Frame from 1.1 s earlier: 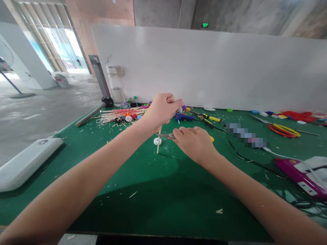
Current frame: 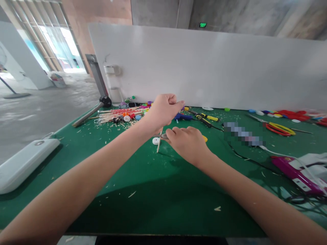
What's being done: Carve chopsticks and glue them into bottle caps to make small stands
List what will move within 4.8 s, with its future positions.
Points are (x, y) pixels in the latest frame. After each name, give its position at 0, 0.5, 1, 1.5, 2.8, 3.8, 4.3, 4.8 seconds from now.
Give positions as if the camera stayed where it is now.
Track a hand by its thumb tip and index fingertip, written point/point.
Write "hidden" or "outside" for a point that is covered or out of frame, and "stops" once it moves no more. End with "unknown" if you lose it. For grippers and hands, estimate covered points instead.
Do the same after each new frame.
yellow-handled utility knife: (166, 137) (165, 136) (168, 136) (165, 137) (178, 136) (173, 136) stops
right hand: (168, 136)/(175, 138) (167, 135)/(174, 137) (169, 135)/(176, 137) (165, 136)/(174, 137) (177, 136)/(184, 136) (172, 136)/(179, 137) stops

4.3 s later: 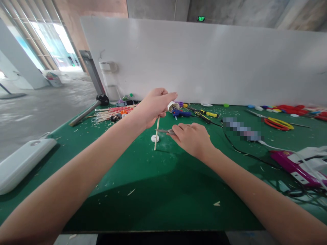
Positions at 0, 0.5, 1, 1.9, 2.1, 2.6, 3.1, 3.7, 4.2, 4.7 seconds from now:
left hand: (176, 95)/(166, 99) (180, 95)/(164, 100) (182, 96)/(165, 100) (179, 87)/(167, 99) (178, 86)/(166, 99) (174, 88)/(165, 99) (174, 88)/(166, 99) (183, 90)/(172, 102) (183, 90)/(171, 102) (173, 90)/(162, 98)

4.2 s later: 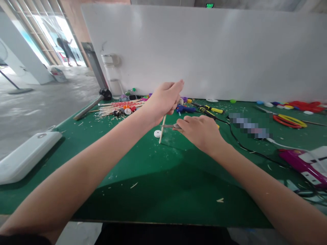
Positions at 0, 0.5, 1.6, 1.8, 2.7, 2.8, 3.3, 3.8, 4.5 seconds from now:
yellow-handled utility knife: (176, 127) (175, 126) (177, 123) (180, 123) (176, 127) (175, 127) (174, 128) (170, 127) (168, 128)
left hand: (189, 81)/(176, 93) (178, 81)/(166, 90) (183, 84)/(171, 92) (186, 86)/(171, 93) (181, 82)/(168, 92) (179, 82)/(168, 92) (185, 83)/(171, 94) (185, 84)/(173, 93) (178, 77)/(168, 90)
right hand: (176, 127)/(183, 128) (173, 126)/(180, 127) (177, 125)/(184, 124) (178, 125)/(185, 125) (175, 127)/(180, 127) (174, 127)/(180, 127) (173, 128)/(180, 128) (169, 129)/(177, 129) (171, 129)/(177, 132)

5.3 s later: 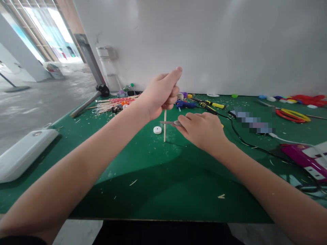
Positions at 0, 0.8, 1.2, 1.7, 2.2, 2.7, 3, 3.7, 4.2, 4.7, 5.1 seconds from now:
wooden chopstick: (165, 124) (164, 126) (164, 125) (159, 125) (157, 129) (160, 131) (161, 126) (160, 131) (161, 125) stops
yellow-handled utility knife: (177, 123) (175, 123) (179, 123) (171, 124) (169, 124) (165, 125) (168, 125) (165, 124) (165, 123) (174, 122) (171, 123)
left hand: (185, 72)/(169, 84) (181, 75)/(166, 86) (173, 78)/(166, 85) (184, 82)/(168, 87) (181, 83)/(167, 86) (184, 80)/(167, 85) (188, 84)/(169, 87) (176, 71)/(168, 86) (182, 72)/(168, 88) (179, 74)/(164, 89) (178, 75)/(164, 88)
right hand: (178, 123)/(185, 124) (178, 121)/(183, 123) (181, 121)/(186, 124) (179, 122)/(181, 127) (176, 122)/(179, 128) (174, 124)/(176, 129) (175, 123)/(179, 127) (171, 124)/(176, 128) (168, 123)/(173, 124) (176, 122)/(180, 123) (174, 121)/(178, 123)

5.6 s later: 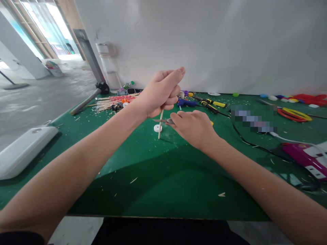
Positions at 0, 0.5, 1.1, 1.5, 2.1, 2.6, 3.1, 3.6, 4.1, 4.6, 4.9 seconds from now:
yellow-handled utility knife: (170, 121) (175, 120) (175, 119) (176, 119) (179, 122) (176, 121) (176, 120) (176, 120) (172, 120) (169, 120) (176, 122)
left hand: (188, 71)/(172, 84) (178, 69)/(166, 82) (179, 70)/(169, 83) (182, 68)/(172, 82) (181, 68)/(167, 81) (177, 68)/(164, 81) (176, 69)/(162, 81) (179, 69)/(163, 81) (184, 70)/(169, 82) (172, 65)/(165, 76) (180, 72)/(168, 81)
right hand: (171, 121)/(176, 123) (174, 121)/(182, 122) (174, 121)/(181, 121) (175, 121)/(182, 121) (176, 122)/(184, 122) (174, 122)/(182, 122) (176, 121)/(183, 121) (175, 121)/(183, 122) (173, 120)/(180, 122) (172, 121)/(180, 123) (176, 123)/(184, 124)

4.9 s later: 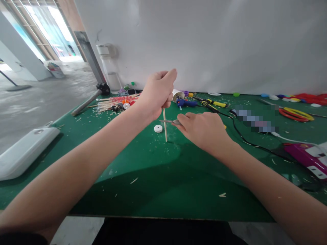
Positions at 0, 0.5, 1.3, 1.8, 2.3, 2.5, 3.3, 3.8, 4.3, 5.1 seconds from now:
wooden chopstick: (165, 124) (165, 124) (161, 122) (156, 113) (157, 113) (157, 113) (161, 119) (159, 118) (163, 123) (160, 122)
yellow-handled utility knife: (176, 122) (173, 122) (170, 120) (164, 113) (165, 113) (164, 112) (172, 119) (179, 117) (177, 122) (181, 120)
white bottle cap with hole: (158, 129) (158, 129) (158, 129) (158, 129) (157, 128) (157, 128) (159, 133) (159, 133) (161, 139) (160, 139)
left hand: (180, 73)/(168, 83) (180, 75)/(170, 83) (186, 70)/(172, 82) (174, 62)/(162, 77) (179, 66)/(165, 78) (173, 63)/(163, 74) (187, 74)/(170, 84) (176, 69)/(163, 79) (185, 73)/(170, 83) (178, 72)/(166, 80)
right hand: (177, 124)/(185, 124) (172, 124)/(182, 127) (169, 121)/(177, 121) (163, 113)/(171, 114) (163, 114)/(171, 115) (162, 112)/(168, 114) (172, 121)/(180, 121) (178, 119)/(185, 119) (177, 123)/(184, 124) (177, 122)/(186, 124)

